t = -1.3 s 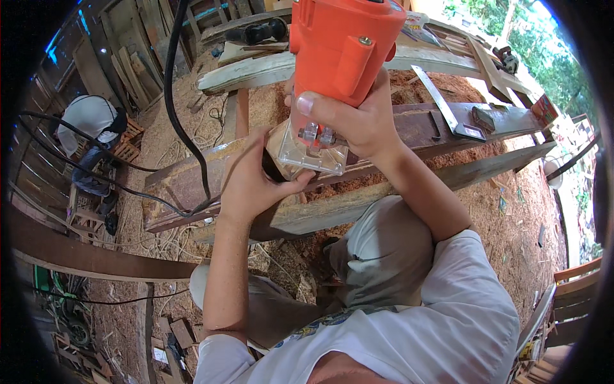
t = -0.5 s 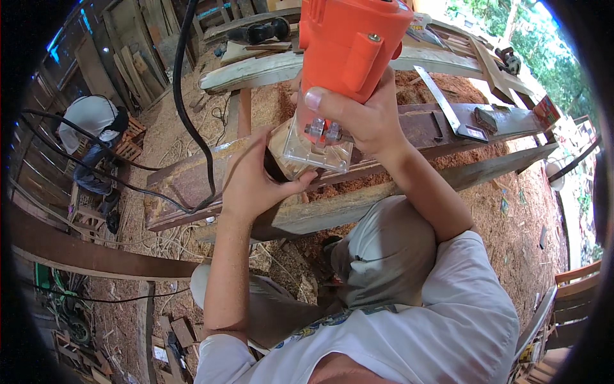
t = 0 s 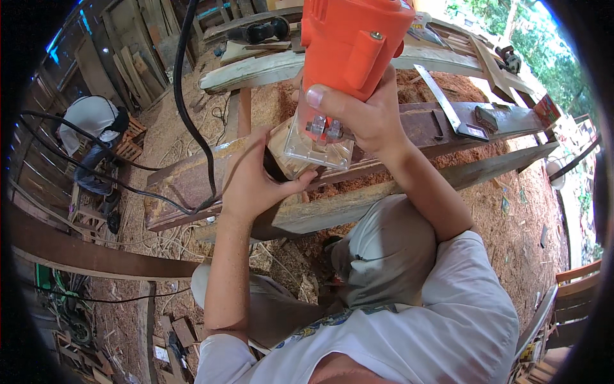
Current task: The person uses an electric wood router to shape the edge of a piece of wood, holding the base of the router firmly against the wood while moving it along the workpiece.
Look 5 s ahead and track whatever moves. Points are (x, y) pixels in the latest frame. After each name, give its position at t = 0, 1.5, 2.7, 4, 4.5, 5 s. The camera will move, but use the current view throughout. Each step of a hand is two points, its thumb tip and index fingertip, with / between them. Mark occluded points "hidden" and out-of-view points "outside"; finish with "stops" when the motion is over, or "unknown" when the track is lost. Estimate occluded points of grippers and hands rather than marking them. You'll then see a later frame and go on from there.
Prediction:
right hand: (305, 96)/(309, 69) (310, 90)/(308, 55) (304, 94)/(309, 71) (316, 91)/(310, 44) (324, 87)/(320, 41) (323, 80)/(322, 45)

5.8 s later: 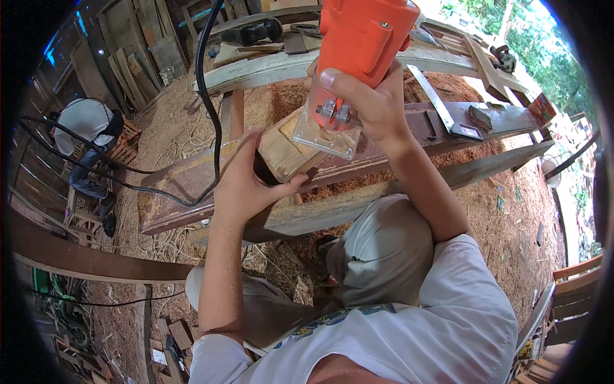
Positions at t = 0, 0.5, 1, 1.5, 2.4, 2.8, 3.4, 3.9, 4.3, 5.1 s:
right hand: (320, 76)/(319, 47) (321, 76)/(321, 47) (310, 84)/(311, 53) (307, 91)/(304, 47) (303, 99)/(299, 59) (297, 100)/(296, 63) (304, 95)/(300, 51) (303, 96)/(297, 54) (299, 99)/(294, 52) (291, 97)/(288, 60)

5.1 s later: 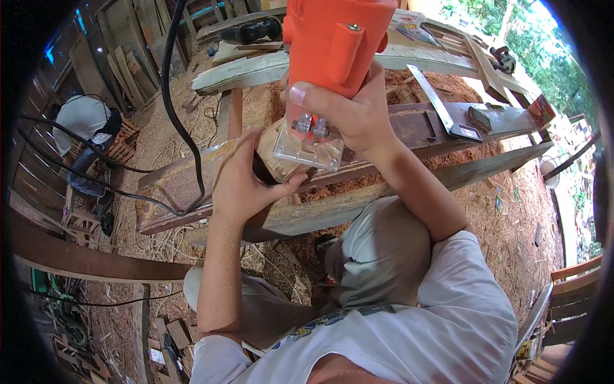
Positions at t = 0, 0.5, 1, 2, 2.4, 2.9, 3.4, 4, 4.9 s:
right hand: (290, 97)/(288, 59) (279, 79)/(283, 45) (272, 73)/(277, 44) (274, 60)/(280, 38) (283, 60)/(292, 46) (298, 66)/(299, 40) (312, 68)/(313, 48) (321, 72)/(319, 36) (328, 73)/(329, 43)

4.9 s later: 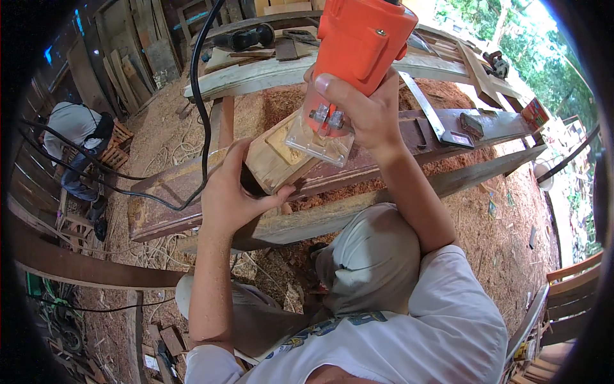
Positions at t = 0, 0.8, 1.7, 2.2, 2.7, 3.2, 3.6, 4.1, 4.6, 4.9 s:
right hand: (314, 83)/(316, 51) (315, 82)/(317, 48) (320, 78)/(320, 63) (320, 79)/(319, 62) (309, 79)/(311, 50) (309, 77)/(311, 61) (306, 77)/(306, 60) (298, 77)/(303, 55) (295, 75)/(301, 59) (294, 75)/(299, 58)

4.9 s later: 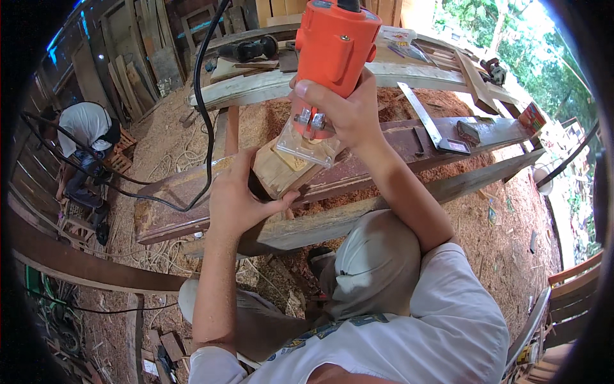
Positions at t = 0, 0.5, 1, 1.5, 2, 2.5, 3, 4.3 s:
right hand: (300, 87)/(303, 71) (299, 87)/(302, 70) (312, 89)/(310, 69) (320, 90)/(316, 74) (324, 91)/(319, 74) (322, 92)/(320, 72) (323, 92)/(320, 68) (324, 92)/(319, 75)

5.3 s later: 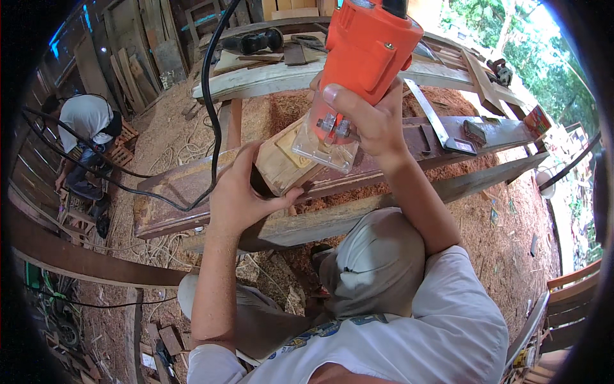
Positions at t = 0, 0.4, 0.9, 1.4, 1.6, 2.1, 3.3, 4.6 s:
right hand: (324, 89)/(322, 69) (318, 93)/(317, 71) (311, 96)/(311, 75) (305, 100)/(308, 78) (303, 101)/(307, 80) (299, 104)/(304, 85) (297, 112)/(295, 92) (290, 116)/(286, 85)

